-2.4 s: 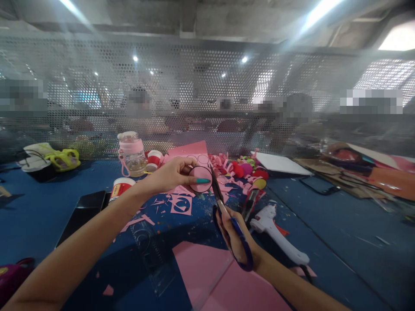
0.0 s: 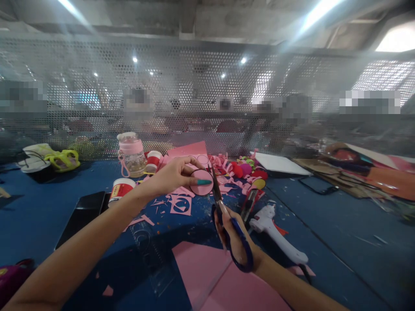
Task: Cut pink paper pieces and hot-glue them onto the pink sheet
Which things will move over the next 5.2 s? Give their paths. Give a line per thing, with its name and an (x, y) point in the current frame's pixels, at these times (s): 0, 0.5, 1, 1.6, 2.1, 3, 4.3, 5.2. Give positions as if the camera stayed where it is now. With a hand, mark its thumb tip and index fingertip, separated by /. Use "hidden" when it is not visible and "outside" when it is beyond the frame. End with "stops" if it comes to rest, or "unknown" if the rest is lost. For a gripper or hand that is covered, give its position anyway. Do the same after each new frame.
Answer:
blue-handled scissors: (224, 213) (223, 212) (223, 212) (223, 213) (223, 213) (223, 214) (221, 211) (206, 205)
pink paper circle: (201, 182) (201, 183) (200, 182) (200, 184) (200, 183) (198, 183) (191, 179) (163, 194)
left hand: (207, 185)/(203, 171) (205, 185)/(204, 171) (207, 183)/(204, 170) (206, 184)/(203, 166) (205, 184)/(204, 167) (202, 180)/(202, 166) (194, 177)/(196, 165) (163, 196)/(166, 192)

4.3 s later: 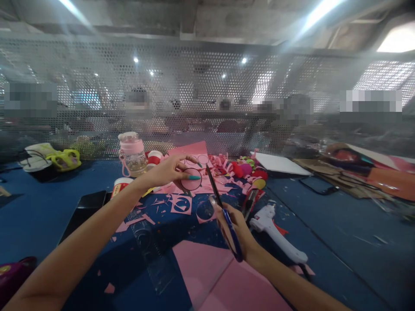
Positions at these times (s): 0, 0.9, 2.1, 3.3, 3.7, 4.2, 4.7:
blue-handled scissors: (222, 210) (202, 209) hidden (219, 200) (217, 209) (206, 230) (206, 230)
pink paper circle: (191, 179) (163, 194) (163, 201) stops
pink paper strip: hidden hidden (178, 182) (194, 184) (203, 172) (193, 177) (201, 190)
left hand: (195, 176)/(197, 164) (164, 195)/(166, 191) (174, 180)/(172, 178) (198, 186)/(195, 184) (193, 170)/(188, 170) (194, 172)/(184, 172) (211, 186)/(197, 184)

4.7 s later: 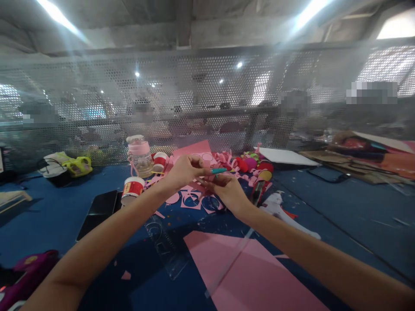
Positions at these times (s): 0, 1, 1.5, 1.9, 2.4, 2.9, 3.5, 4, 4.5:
pink paper strip: (206, 177) (172, 147) (185, 166) (194, 174) (214, 193) (224, 182) (213, 195) (212, 173) (213, 176)
left hand: (215, 172)/(202, 172) (157, 137)/(154, 140) (172, 135)/(167, 141) (199, 152)/(191, 153) (205, 202)/(213, 199) (208, 188)/(224, 167) (214, 193)/(218, 192) (211, 178)/(209, 186) (208, 187)/(205, 193)
right hand: (200, 182)/(198, 182) (217, 175)/(224, 192) (238, 158)/(212, 168) (233, 161)/(212, 170) (217, 174)/(214, 170) (218, 181)/(216, 170) (216, 178)/(213, 170) (218, 175)/(218, 171) (219, 171)/(222, 173)

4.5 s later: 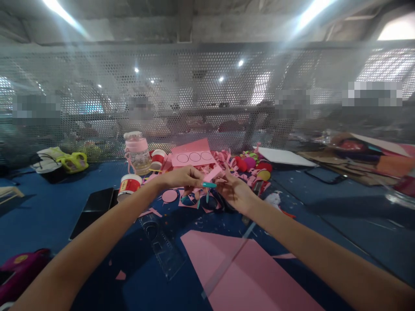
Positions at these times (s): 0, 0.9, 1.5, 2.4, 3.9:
left hand: (207, 186)/(204, 192) (208, 185)/(202, 194) (210, 195)/(206, 195) (209, 166)/(208, 169) (212, 179)/(214, 179)
right hand: (219, 169)/(221, 172) (209, 179)/(209, 189) (211, 177)/(218, 198) (223, 170)/(220, 176) (216, 182)/(226, 162)

